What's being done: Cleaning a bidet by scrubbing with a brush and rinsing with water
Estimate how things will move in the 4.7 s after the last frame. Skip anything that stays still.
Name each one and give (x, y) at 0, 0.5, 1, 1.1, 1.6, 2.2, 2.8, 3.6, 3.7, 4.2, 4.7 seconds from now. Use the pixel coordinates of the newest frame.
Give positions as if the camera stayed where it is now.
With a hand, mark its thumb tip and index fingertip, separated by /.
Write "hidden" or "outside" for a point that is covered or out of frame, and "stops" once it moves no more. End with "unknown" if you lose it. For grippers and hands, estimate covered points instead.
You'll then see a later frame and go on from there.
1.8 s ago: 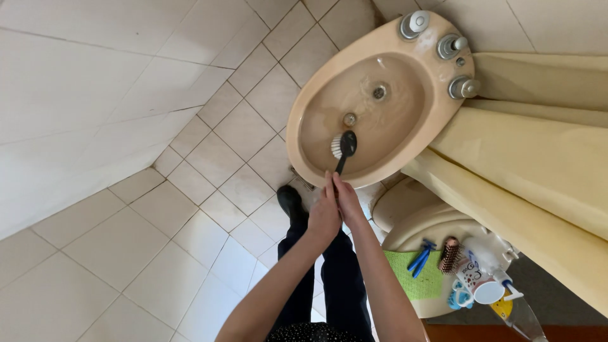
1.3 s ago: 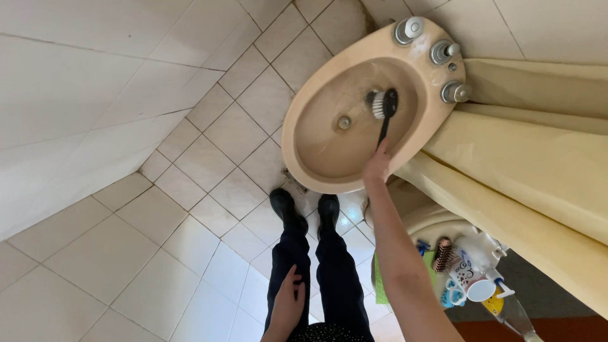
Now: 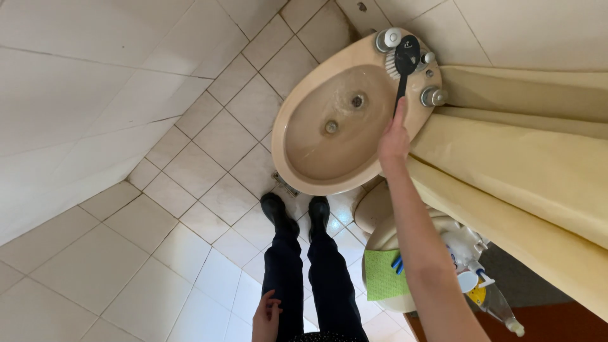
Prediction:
black long-handled scrub brush with white bristles: (403, 84) (339, 99) (369, 82) (321, 107) (347, 82) (312, 123) (398, 87) (406, 71) (406, 72) (368, 71) (351, 86)
left hand: (275, 306)/(274, 289) (283, 310)/(284, 300) (284, 308)/(284, 298) (285, 312)/(284, 301) (284, 310)/(283, 299) (284, 311)/(284, 301) (279, 307)/(281, 299) stops
right hand: (391, 120)/(403, 100) (345, 141)/(347, 117) (366, 125)/(375, 98) (344, 160)/(331, 126) (378, 131)/(361, 95) (339, 163)/(330, 133) (385, 116)/(398, 98) (394, 123)/(409, 83) (388, 123)/(408, 86) (362, 114)/(369, 84) (357, 134)/(359, 103)

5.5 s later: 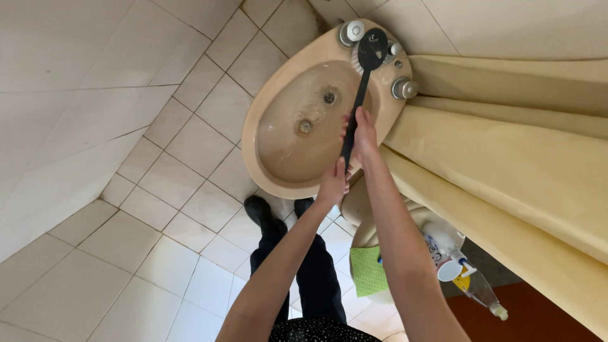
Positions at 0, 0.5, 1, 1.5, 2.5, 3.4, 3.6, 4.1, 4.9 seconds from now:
black long-handled scrub brush with white bristles: (363, 87) (362, 87) (368, 68) (358, 83) (332, 66) (367, 121) (372, 102) (359, 109) (366, 133)
left hand: (342, 157)/(352, 169) (344, 158)/(349, 176) (349, 141)/(354, 160) (336, 154)/(338, 175) (339, 139)/(346, 158) (338, 183)/(336, 203) (336, 160)/(332, 179) (321, 165)/(317, 188) (336, 197)/(335, 217)
right hand: (359, 107)/(351, 113) (358, 107)/(347, 120) (364, 84)/(353, 99) (354, 100)/(340, 115) (334, 82)/(328, 103) (363, 133)/(347, 148) (368, 114)/(348, 127) (353, 120)/(334, 133) (363, 145)/(346, 161)

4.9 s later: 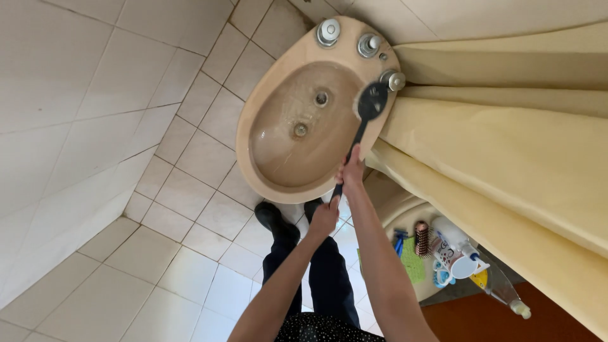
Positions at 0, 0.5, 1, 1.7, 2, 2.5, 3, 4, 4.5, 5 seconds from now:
black long-handled scrub brush with white bristles: (361, 131) (368, 161) (371, 155) (387, 153) (384, 136) (371, 145) (353, 132) (367, 85) (332, 113) (352, 64)
left hand: (336, 198)/(338, 218) (346, 221)/(345, 244) (358, 218)/(359, 238) (363, 217)/(362, 236) (349, 196)/(346, 214) (343, 203)/(341, 222) (328, 200)/(328, 220) (326, 148)/(325, 170) (309, 173)/(309, 197) (336, 134)/(340, 156)
right hand: (359, 143)/(343, 161) (367, 172)/(350, 188) (371, 167)/(358, 187) (384, 165)/(369, 183) (380, 148)/(362, 163) (367, 155)/(351, 171) (349, 145)/(334, 165) (360, 98)/(341, 114) (328, 126)/(315, 145) (349, 76)/(337, 97)

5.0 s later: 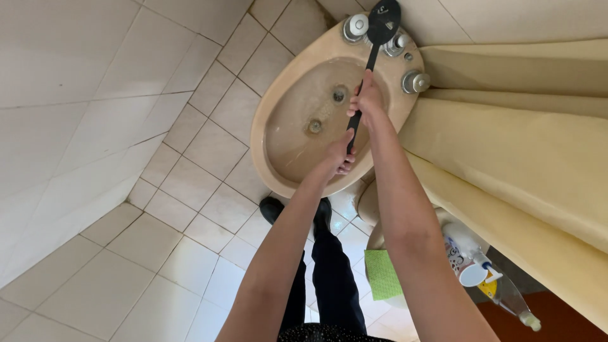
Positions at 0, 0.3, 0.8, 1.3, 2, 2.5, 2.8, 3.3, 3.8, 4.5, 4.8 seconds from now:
black long-handled scrub brush with white bristles: (373, 57) (369, 66) (367, 73) (373, 76) (363, 80) (320, 87) (331, 72) (365, 73) (408, 115) (385, 116) (379, 109)
left hand: (351, 129)/(353, 151) (348, 137)/(348, 159) (346, 140)/(347, 163) (359, 168)/(362, 185) (354, 164)/(358, 181) (328, 165)/(330, 179) (337, 153)/(339, 166) (346, 161)/(345, 178) (373, 181)/(367, 195) (356, 190)/(355, 203) (356, 181)/(354, 194)
right hand: (369, 70)/(354, 91) (366, 79)/(352, 101) (365, 83)/(349, 107) (374, 93)/(356, 122) (363, 93)/(349, 122) (321, 99)/(315, 127) (330, 84)/(323, 114) (364, 89)/(347, 116) (405, 128)/(383, 148) (381, 129)/(364, 151) (378, 119)/(361, 142)

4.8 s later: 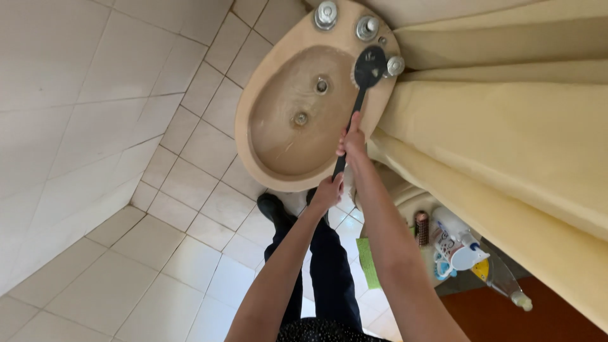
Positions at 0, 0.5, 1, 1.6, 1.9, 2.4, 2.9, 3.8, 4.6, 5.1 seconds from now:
black long-handled scrub brush with white bristles: (359, 101) (359, 82) (346, 106) (382, 31) (359, 35) (363, 91) (386, 47) (369, 80) (274, 99) (267, 91)
left hand: (344, 174)/(342, 187) (327, 149)/(323, 165) (342, 181)/(344, 196) (314, 242)/(321, 239) (282, 266)/(290, 264) (263, 277)/(274, 277) (258, 271)/(269, 269) (255, 271)/(266, 270) (272, 306)/(276, 307) (278, 316)/(283, 318)
right hand: (357, 111)/(343, 134) (358, 91)/(338, 108) (339, 119)/(333, 143) (397, 62)/(388, 40) (373, 81)/(364, 43) (367, 121)/(369, 103) (385, 83)/(390, 61) (359, 98)/(371, 85) (312, 126)/(286, 109) (287, 117)/(277, 99)

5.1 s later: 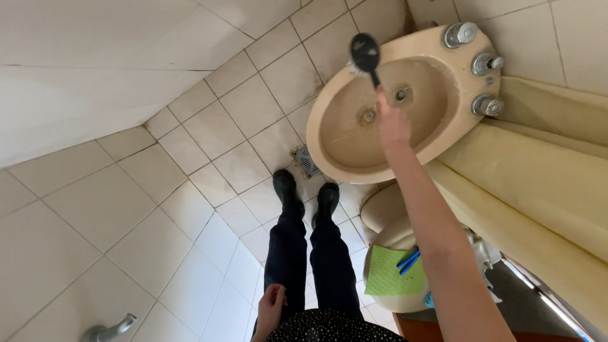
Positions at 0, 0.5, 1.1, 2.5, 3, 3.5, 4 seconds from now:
black long-handled scrub brush with white bristles: (373, 75) (323, 137) (337, 187) (396, 188) (448, 149) (341, 184) (335, 187)
left hand: (282, 288)/(285, 291) (281, 299)/(287, 301) (270, 311)/(276, 316) (268, 308)/(272, 314) (273, 309)/(277, 317) (275, 314)/(279, 321) (268, 314)/(274, 320)
right hand: (379, 107)/(378, 87) (339, 171)/(330, 148) (343, 225)/(340, 198) (406, 229)/(401, 199) (444, 184)/(448, 164) (341, 212)/(344, 196) (329, 215)/(335, 198)

